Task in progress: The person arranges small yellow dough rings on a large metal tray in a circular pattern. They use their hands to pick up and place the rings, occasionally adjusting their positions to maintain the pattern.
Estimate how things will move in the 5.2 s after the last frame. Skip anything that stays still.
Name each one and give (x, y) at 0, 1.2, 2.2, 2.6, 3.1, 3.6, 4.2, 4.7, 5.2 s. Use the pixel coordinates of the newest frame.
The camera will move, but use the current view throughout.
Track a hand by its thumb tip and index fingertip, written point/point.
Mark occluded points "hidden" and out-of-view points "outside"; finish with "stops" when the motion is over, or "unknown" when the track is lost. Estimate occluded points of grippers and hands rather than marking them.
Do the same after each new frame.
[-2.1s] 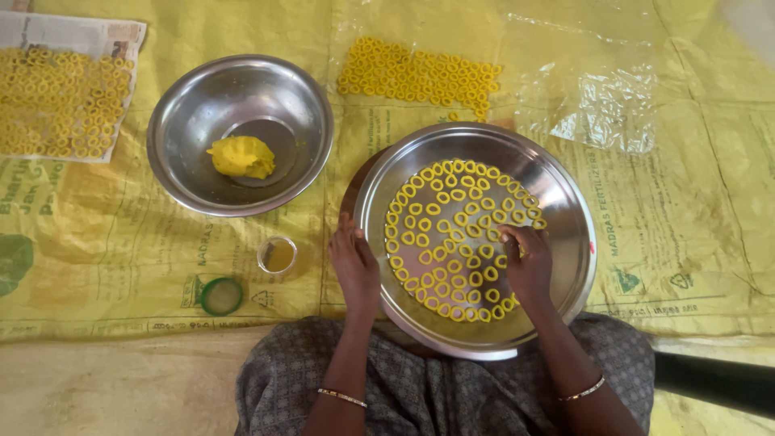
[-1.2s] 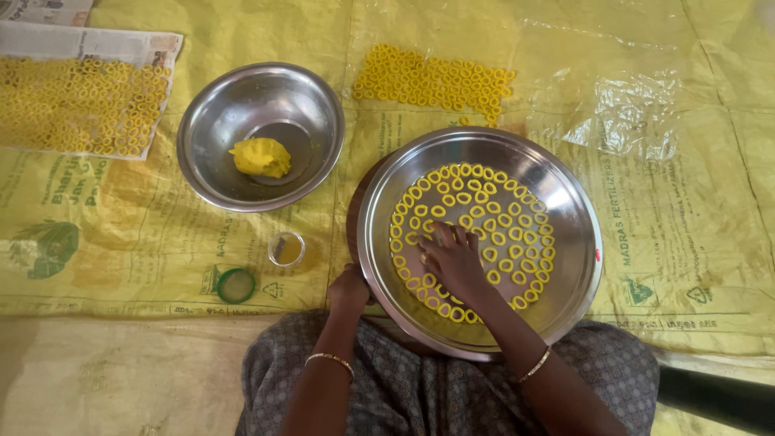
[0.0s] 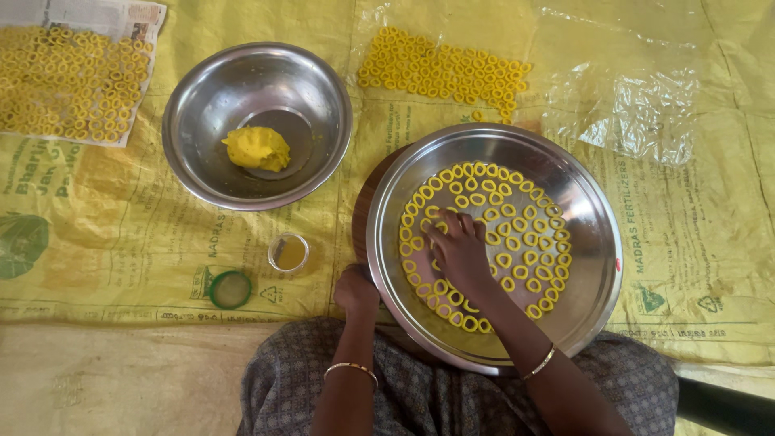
right hand: (434, 248)/(425, 230) (435, 254)/(422, 239) (425, 227)/(422, 220) (422, 229)/(419, 224) (423, 228)/(417, 221) (441, 223)/(429, 212) (433, 229)/(424, 218) (467, 211)/(457, 201) (447, 217)/(435, 206)

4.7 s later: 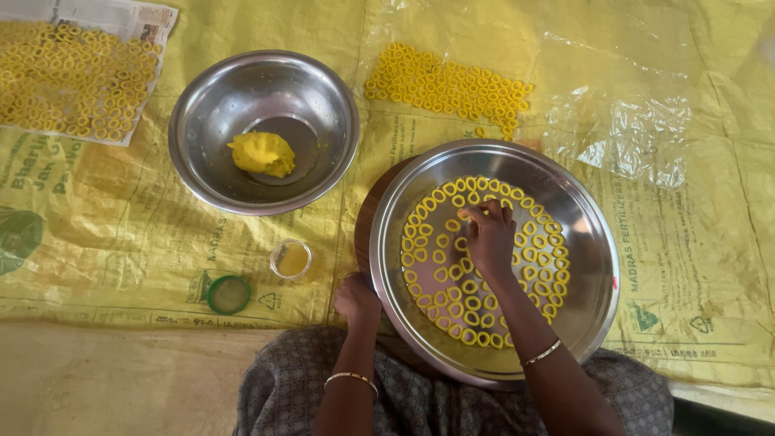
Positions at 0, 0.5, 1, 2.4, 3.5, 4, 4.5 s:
yellow dough ring: hidden hidden hidden hidden hidden (476, 210) (464, 197)
right hand: (469, 225)/(460, 215) (449, 230)/(438, 219) (445, 229)/(434, 217) (454, 221)/(444, 209) (462, 217)/(455, 202) (483, 216)/(471, 198) (468, 214)/(457, 195)

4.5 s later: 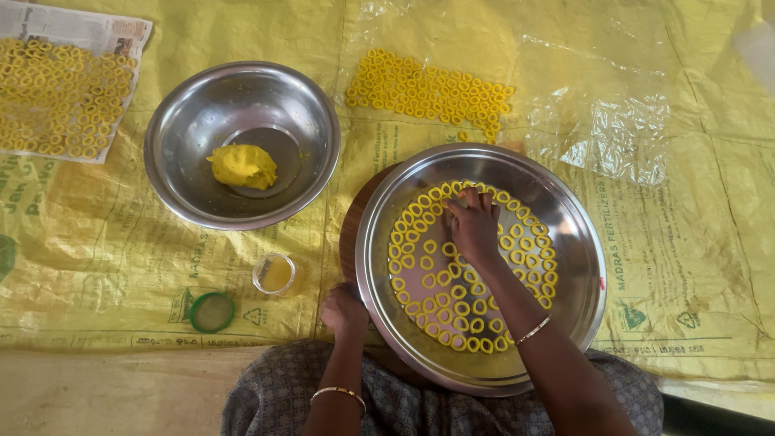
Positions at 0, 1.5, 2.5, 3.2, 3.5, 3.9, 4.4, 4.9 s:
right hand: (457, 220)/(445, 202) (471, 217)/(462, 203) (480, 219)/(465, 203) (465, 212)/(466, 205) (470, 215)/(465, 205) (463, 211)/(465, 205) (470, 208)/(468, 201) (462, 209)/(464, 202)

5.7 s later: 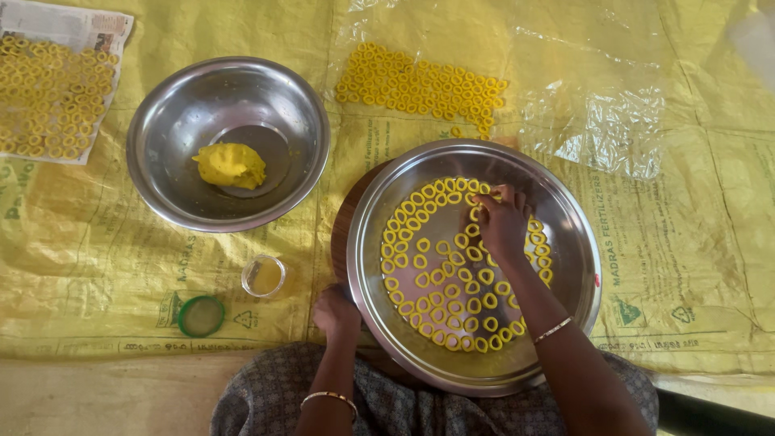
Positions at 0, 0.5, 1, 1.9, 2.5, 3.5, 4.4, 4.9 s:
right hand: (482, 213)/(476, 199) (477, 209)/(468, 196) (497, 209)/(485, 199) (475, 207)/(478, 205) (474, 203)/(475, 200) (501, 212)/(492, 203) (494, 207)/(484, 198) (528, 223)/(519, 210)

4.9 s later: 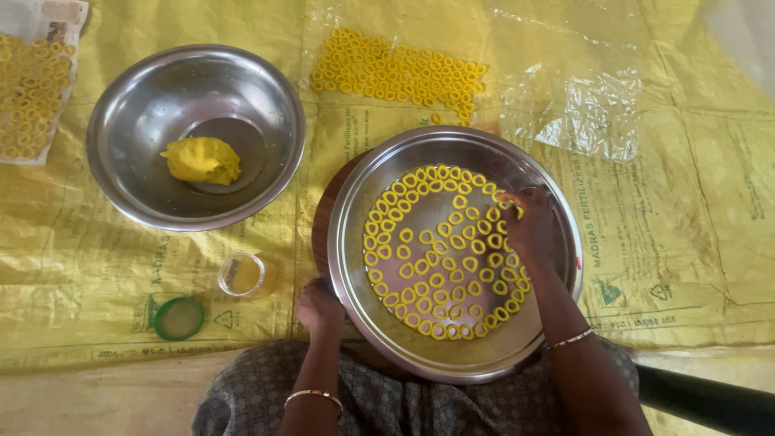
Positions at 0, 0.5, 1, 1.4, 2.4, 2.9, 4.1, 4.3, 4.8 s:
yellow dough ring: hidden (474, 211) (478, 196) (478, 194) (484, 192) (479, 192) stops
right hand: (508, 211)/(499, 198) (492, 218)/(476, 208) (493, 208)/(481, 195) (494, 207)/(482, 195) (492, 204)/(485, 196) (481, 198)/(483, 191) (477, 201)/(477, 196) (475, 202)/(478, 194) (521, 209)/(515, 201)

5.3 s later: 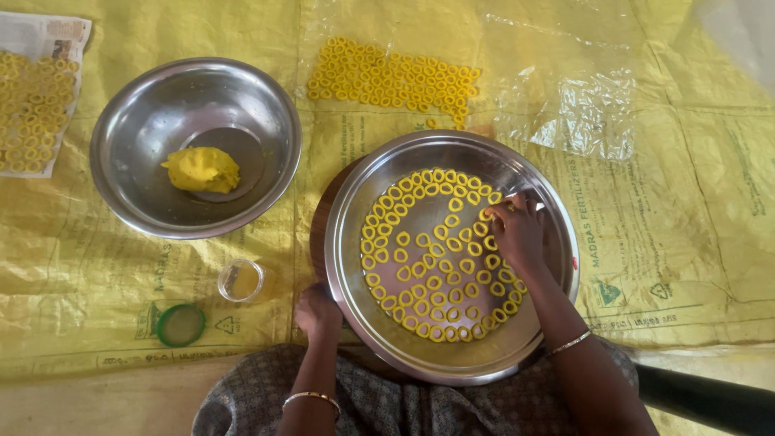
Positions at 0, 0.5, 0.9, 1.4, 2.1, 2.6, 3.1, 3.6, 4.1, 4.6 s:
yellow dough ring: hidden hidden hidden hidden hidden (500, 228) (496, 214) stops
right hand: (493, 222)/(488, 213) (482, 216)/(488, 211) (488, 208)/(492, 204) (486, 213)/(489, 205) (488, 212)/(489, 205) (513, 232)/(507, 224) (505, 223)/(497, 214) (506, 221)/(498, 212) (506, 219)/(501, 211) (513, 240)/(502, 232)

